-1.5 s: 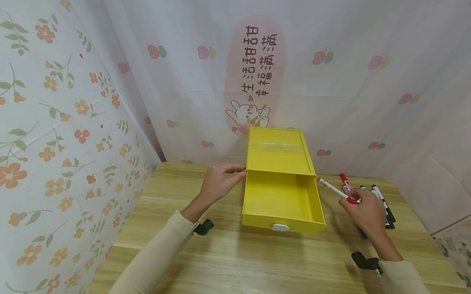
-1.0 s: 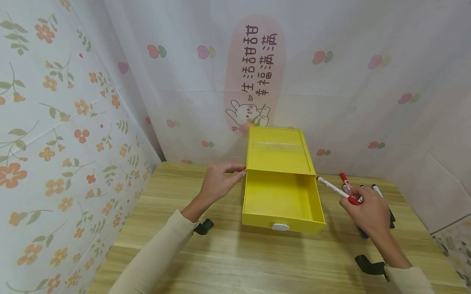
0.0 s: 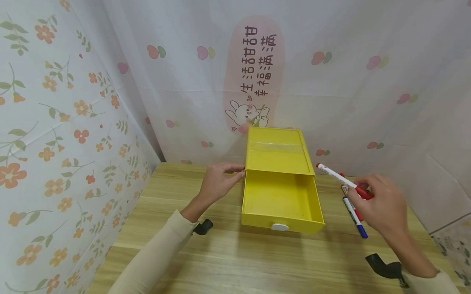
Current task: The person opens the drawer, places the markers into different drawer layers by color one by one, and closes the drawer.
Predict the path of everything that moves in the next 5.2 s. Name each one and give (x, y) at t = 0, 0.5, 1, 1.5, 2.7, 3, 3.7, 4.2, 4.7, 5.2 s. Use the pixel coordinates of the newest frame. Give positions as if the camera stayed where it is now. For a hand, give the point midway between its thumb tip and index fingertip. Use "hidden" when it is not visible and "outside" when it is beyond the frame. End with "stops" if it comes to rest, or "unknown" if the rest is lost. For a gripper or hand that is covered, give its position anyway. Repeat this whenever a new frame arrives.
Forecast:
white marker with red cap: (344, 180) (337, 174) (309, 179) (288, 182) (271, 193) (269, 198) (262, 201) stops
right hand: (357, 189) (351, 183) (324, 186) (301, 186) (288, 198) (285, 204) (279, 211) (279, 213) (285, 197) (303, 191)

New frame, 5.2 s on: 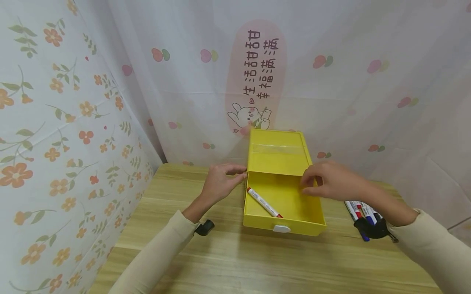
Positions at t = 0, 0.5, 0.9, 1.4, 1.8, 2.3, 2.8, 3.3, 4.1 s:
right hand: (305, 192) (327, 182) (337, 188) (348, 197) (359, 205) (364, 210) (365, 212) (364, 214) (362, 217)

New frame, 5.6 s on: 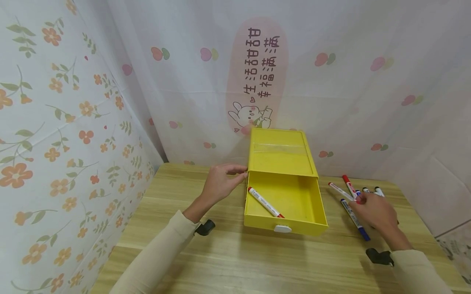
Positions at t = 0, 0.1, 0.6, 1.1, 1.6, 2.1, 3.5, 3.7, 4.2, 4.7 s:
white marker with red cap: (347, 196) (347, 195) (342, 191) (342, 186) (344, 182) (348, 177) (318, 183) (309, 187) (297, 194) (293, 196)
right hand: (358, 205) (357, 205) (354, 200) (355, 196) (360, 192) (363, 188) (336, 190) (326, 193) (311, 197) (305, 199)

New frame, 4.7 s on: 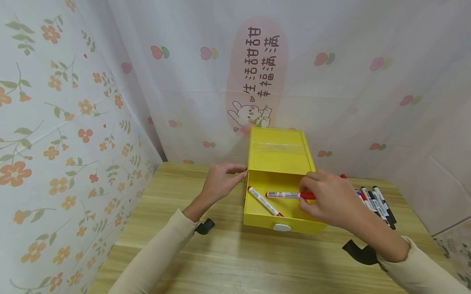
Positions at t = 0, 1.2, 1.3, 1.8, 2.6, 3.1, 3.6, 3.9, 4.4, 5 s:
white marker with red cap: (292, 195) (280, 200) (279, 199) (275, 201) stops
white marker with red cap: (344, 176) (344, 176) (344, 176) (344, 176) (344, 176) (344, 176) (344, 176) (344, 176) (344, 176) (351, 189)
right hand: (304, 198) (297, 210) (297, 210) (292, 213) (292, 211) (312, 195) (342, 186) (351, 186) (360, 191) (361, 199)

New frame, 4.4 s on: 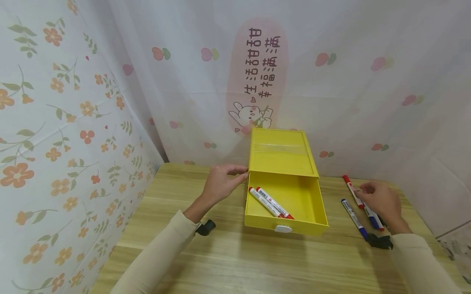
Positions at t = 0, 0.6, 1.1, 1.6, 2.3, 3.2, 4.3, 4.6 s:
white marker with red cap: (353, 191) (352, 191) (352, 191) (349, 192) (346, 191) (339, 186) (342, 176) (345, 174)
right hand: (363, 192) (363, 200) (362, 205) (363, 206) (357, 203) (352, 197) (361, 188) (366, 187)

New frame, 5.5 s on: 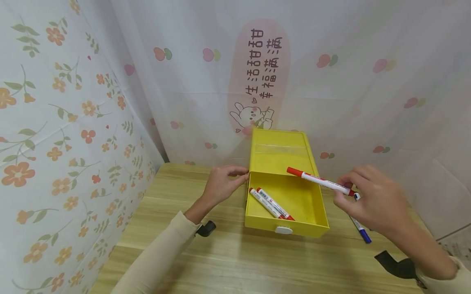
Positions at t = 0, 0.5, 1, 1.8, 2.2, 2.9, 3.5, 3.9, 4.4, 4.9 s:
white marker with red cap: (322, 183) (298, 190) (290, 191) (283, 198) (280, 200) stops
right hand: (344, 192) (320, 195) (308, 195) (304, 207) (299, 208) (302, 208) (328, 191) (350, 189) (370, 202) (383, 216)

